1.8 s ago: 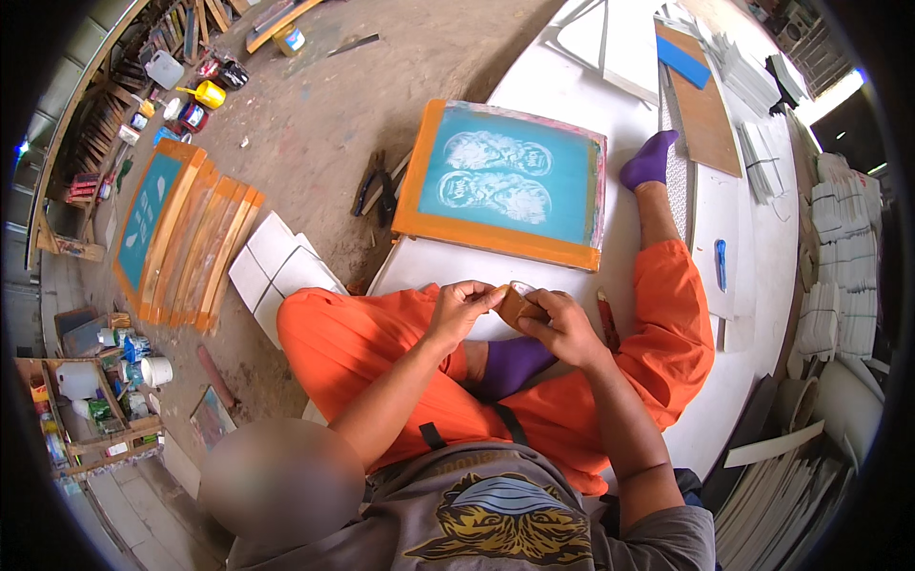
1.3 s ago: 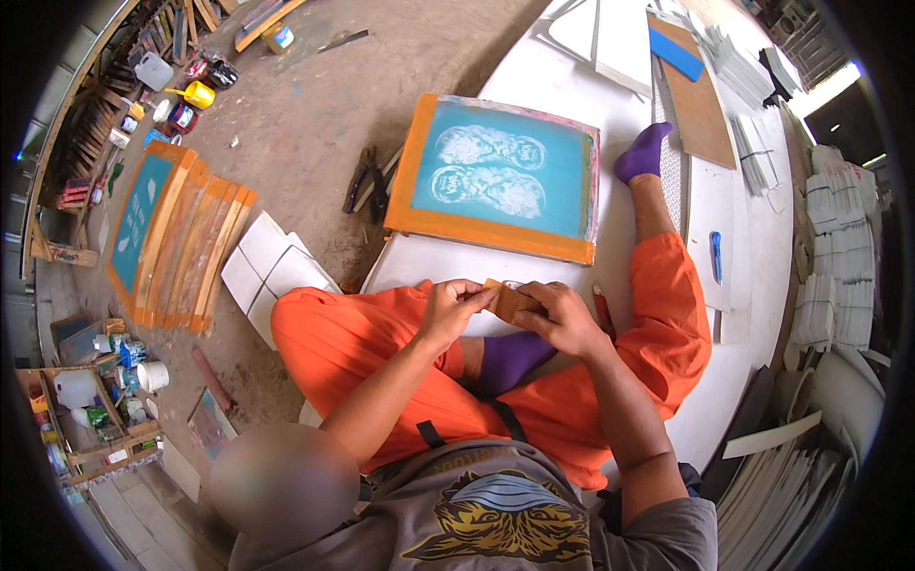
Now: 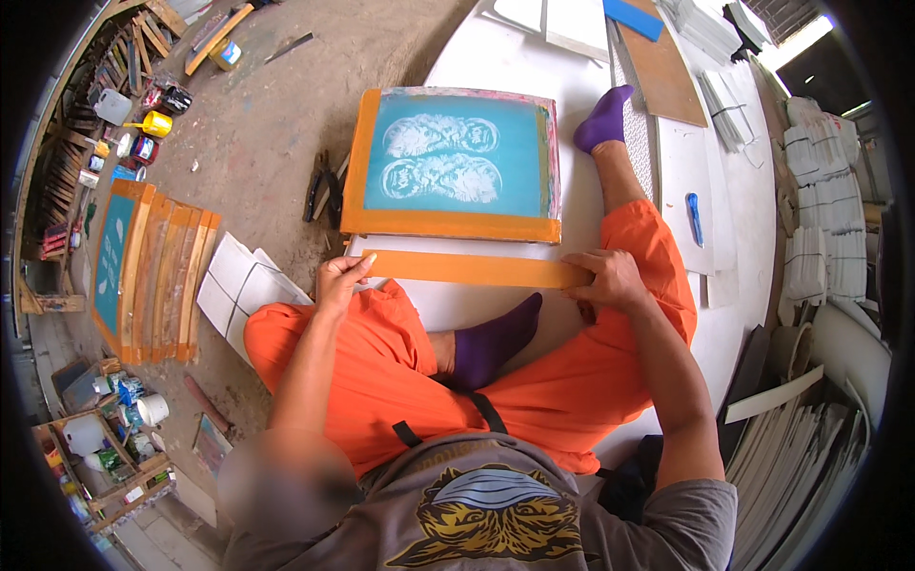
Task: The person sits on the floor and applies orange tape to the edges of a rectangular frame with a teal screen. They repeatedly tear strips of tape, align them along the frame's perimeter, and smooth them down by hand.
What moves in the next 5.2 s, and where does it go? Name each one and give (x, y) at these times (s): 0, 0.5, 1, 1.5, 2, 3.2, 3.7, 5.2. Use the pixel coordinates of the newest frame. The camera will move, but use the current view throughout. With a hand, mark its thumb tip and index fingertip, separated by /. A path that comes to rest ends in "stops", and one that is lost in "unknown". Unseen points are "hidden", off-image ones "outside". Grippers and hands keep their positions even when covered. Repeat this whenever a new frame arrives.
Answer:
wooden frame with teal sandal-print screen: (452, 163) (452, 163) (429, 173) (421, 172) (444, 174) (468, 162) stops
roll of orange tape: (580, 277) (571, 264) (526, 298) (551, 180) (560, 265) (570, 243) (568, 269) (561, 265)
left hand: (370, 259)/(370, 265) (359, 247)/(361, 251) (329, 216)/(333, 213) (347, 230)/(352, 227) (365, 173)/(367, 177) (358, 197)/(362, 200) (366, 217)/(367, 221) (364, 219)/(365, 227)
right hand: (569, 296)/(569, 259) (563, 281)/(563, 230) (517, 303)/(523, 228) (552, 172)/(549, 130) (563, 251)/(561, 203) (561, 254)/(569, 223) (559, 282)/(561, 254) (550, 278)/(558, 250)

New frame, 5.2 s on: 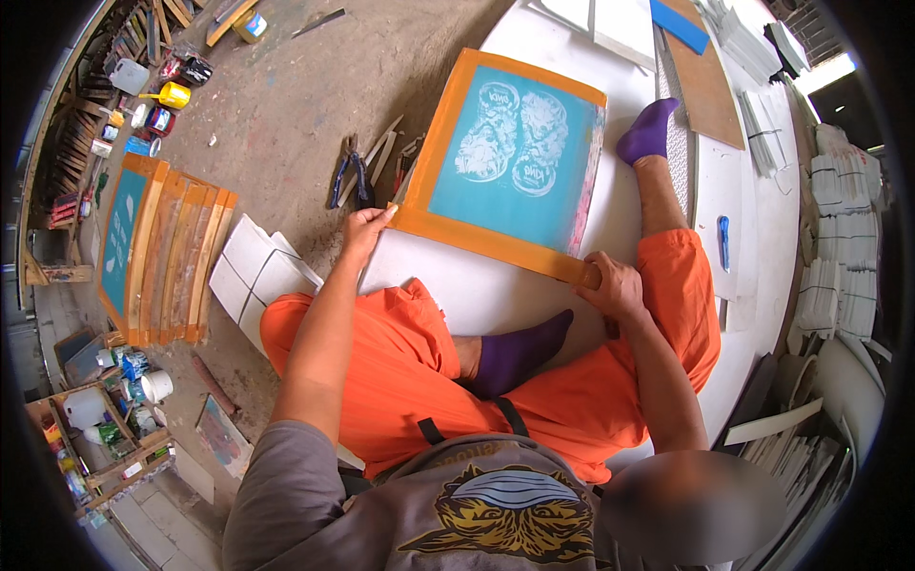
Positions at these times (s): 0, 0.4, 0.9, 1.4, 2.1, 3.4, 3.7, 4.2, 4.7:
roll of orange tape: (592, 277) (590, 276) (591, 272) (589, 273) (585, 270) (596, 272) (604, 272) (621, 280) (621, 280)
left hand: (392, 209)/(392, 217) (395, 211)/(395, 221) (414, 204)/(392, 187) (418, 208)/(392, 189) (417, 207)/(392, 190) (557, 296)/(568, 259) (565, 303)/(576, 263) (579, 283)/(600, 264) (572, 260)/(616, 270)
right hand: (580, 289)/(591, 261) (578, 287)/(590, 260) (578, 285)/(590, 259) (578, 280)/(591, 260) (583, 276)/(591, 258) (591, 286)/(596, 259) (603, 275)/(605, 254) (599, 300)/(616, 292) (586, 307)/(592, 305)

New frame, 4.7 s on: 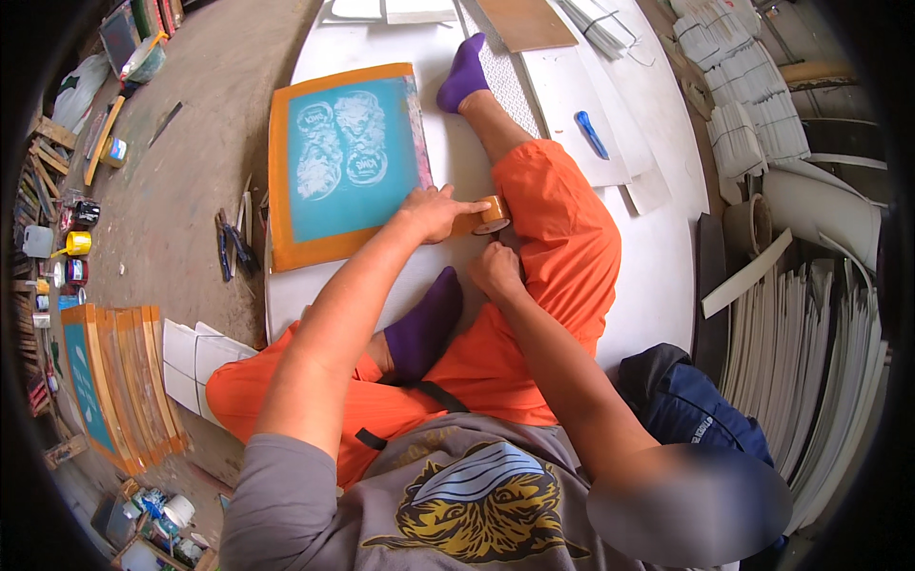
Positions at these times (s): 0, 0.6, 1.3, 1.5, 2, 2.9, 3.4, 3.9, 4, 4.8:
red utility knife: hidden (465, 253) (461, 243) (461, 241) (463, 250) (482, 266) stops
left hand: (439, 224)/(488, 212) (450, 207)/(491, 215) (453, 210)/(492, 216) (455, 211)/(492, 214) (464, 208)/(498, 211) (282, 234)/(261, 218) (287, 235)/(267, 226) (284, 233)/(264, 227) unknown
right hand: (480, 260)/(488, 255) (472, 272)/(481, 272) (458, 254)/(462, 261) (456, 250)/(460, 260) (460, 273)/(471, 269) (318, 289)/(327, 239) (294, 292)/(302, 242) (360, 261)/(377, 216) (374, 255)/(393, 213) (448, 241)/(455, 220)

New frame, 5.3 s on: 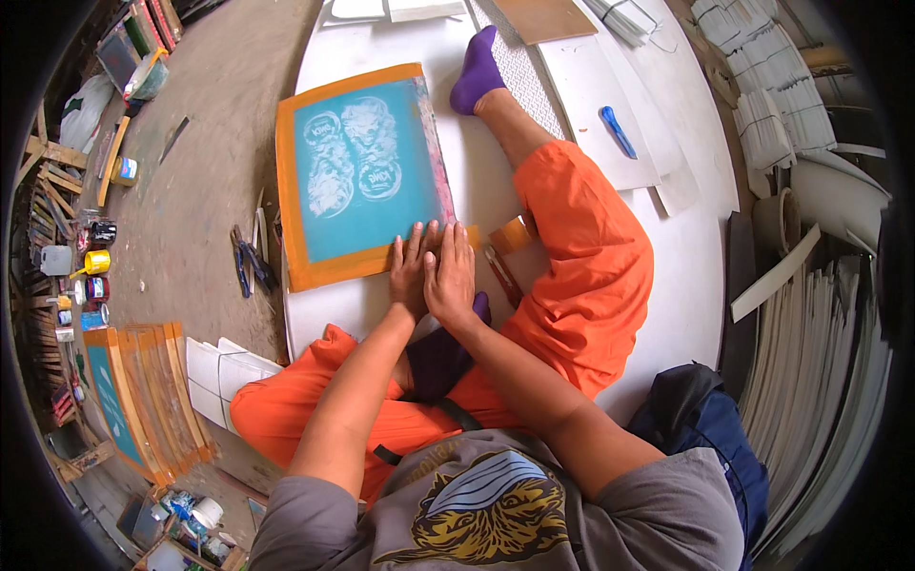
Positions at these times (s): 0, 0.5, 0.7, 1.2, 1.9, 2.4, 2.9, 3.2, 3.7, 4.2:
wooden frame with teal sandal-print screen: (365, 173) (365, 173) (365, 173) (365, 173) (365, 173) (365, 173) (362, 174) (353, 176) (354, 171) (325, 171)
left hand: (442, 264)/(444, 230) (448, 266)/(451, 235) (449, 264)/(448, 236) (450, 272)/(453, 230) (450, 276)/(453, 227) (411, 254)/(383, 229) (274, 263)/(283, 264) (267, 263)/(281, 257) (274, 260)/(286, 251) (263, 256)/(281, 237)
right hand: (433, 253)/(452, 225) (459, 245)/(475, 218) (453, 246)/(471, 218) (464, 234)/(477, 215) (468, 229)/(470, 223) (479, 226)/(468, 237) (476, 228)/(462, 236) (467, 221)/(457, 236) (477, 228)/(470, 227) (486, 218)/(489, 215)

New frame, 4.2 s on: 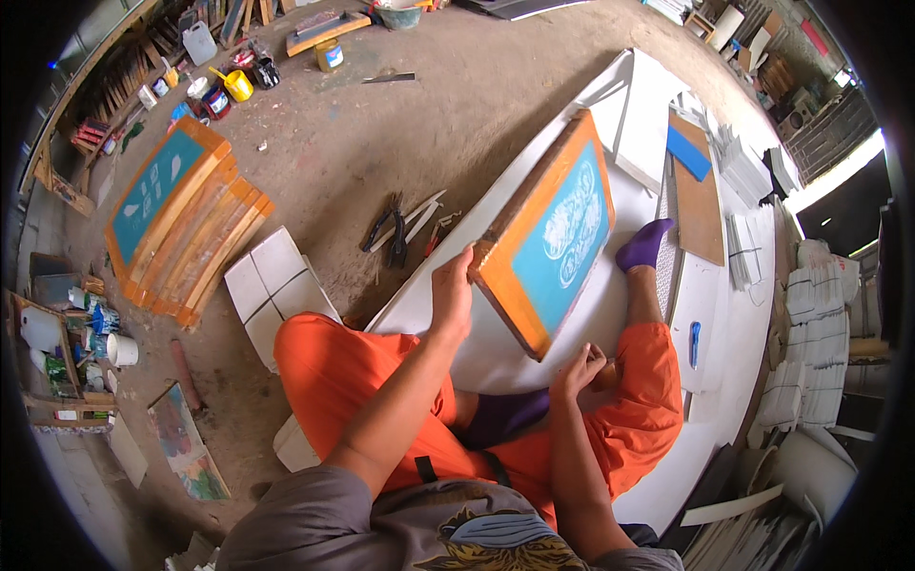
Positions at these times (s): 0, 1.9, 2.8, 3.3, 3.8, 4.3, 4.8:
wooden frame with teal sandal-print screen: (550, 236) (554, 242) (531, 238) (517, 236) (532, 235) (556, 227) (565, 230)
left hand: (464, 246)/(481, 246) (461, 272)/(487, 267) (413, 253)/(440, 249) (401, 249)/(428, 247) (415, 244)/(448, 243) (463, 228)/(496, 231) (469, 211)/(510, 216)
right hand: (587, 343)/(587, 343) (476, 342)/(508, 290) (528, 328)/(552, 316) (536, 330)/(563, 327) (430, 324)/(476, 290) (446, 309)/(500, 267) (528, 318)/(583, 293)

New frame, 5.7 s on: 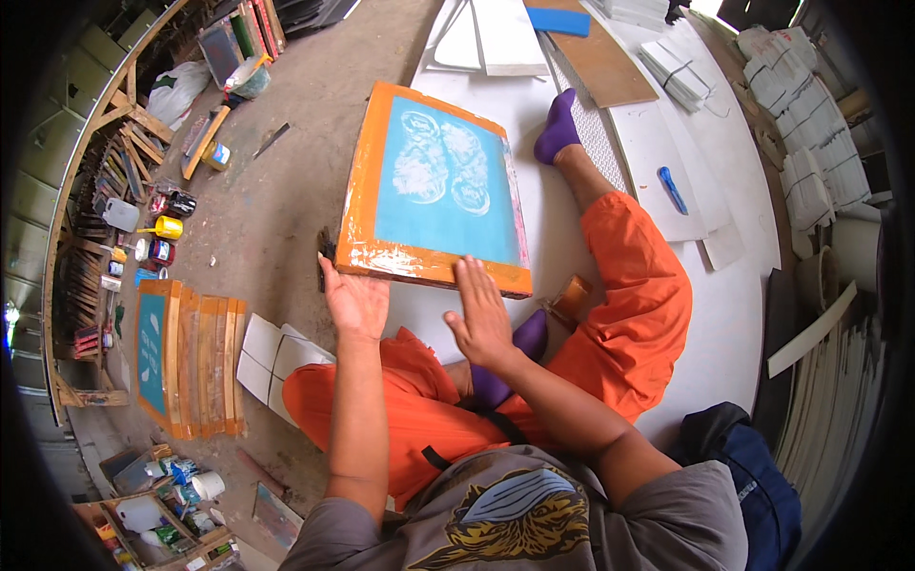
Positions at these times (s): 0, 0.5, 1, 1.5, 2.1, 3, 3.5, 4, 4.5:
left hand: (324, 254)/(357, 228) (336, 258)/(373, 234) (365, 257)/(386, 232) (366, 261)/(389, 236) (353, 268)/(379, 240) (345, 265)/(370, 245) (343, 268)/(365, 249) (358, 272)/(378, 258) (399, 278)/(408, 282)
right hand: (440, 313)/(464, 262) (393, 317)/(398, 253) (385, 192)/(396, 149) (394, 226)/(396, 178) (424, 330)/(422, 267) (480, 271)/(503, 245) (514, 259)/(527, 258) (526, 246)/(542, 243) (543, 213)/(561, 211)

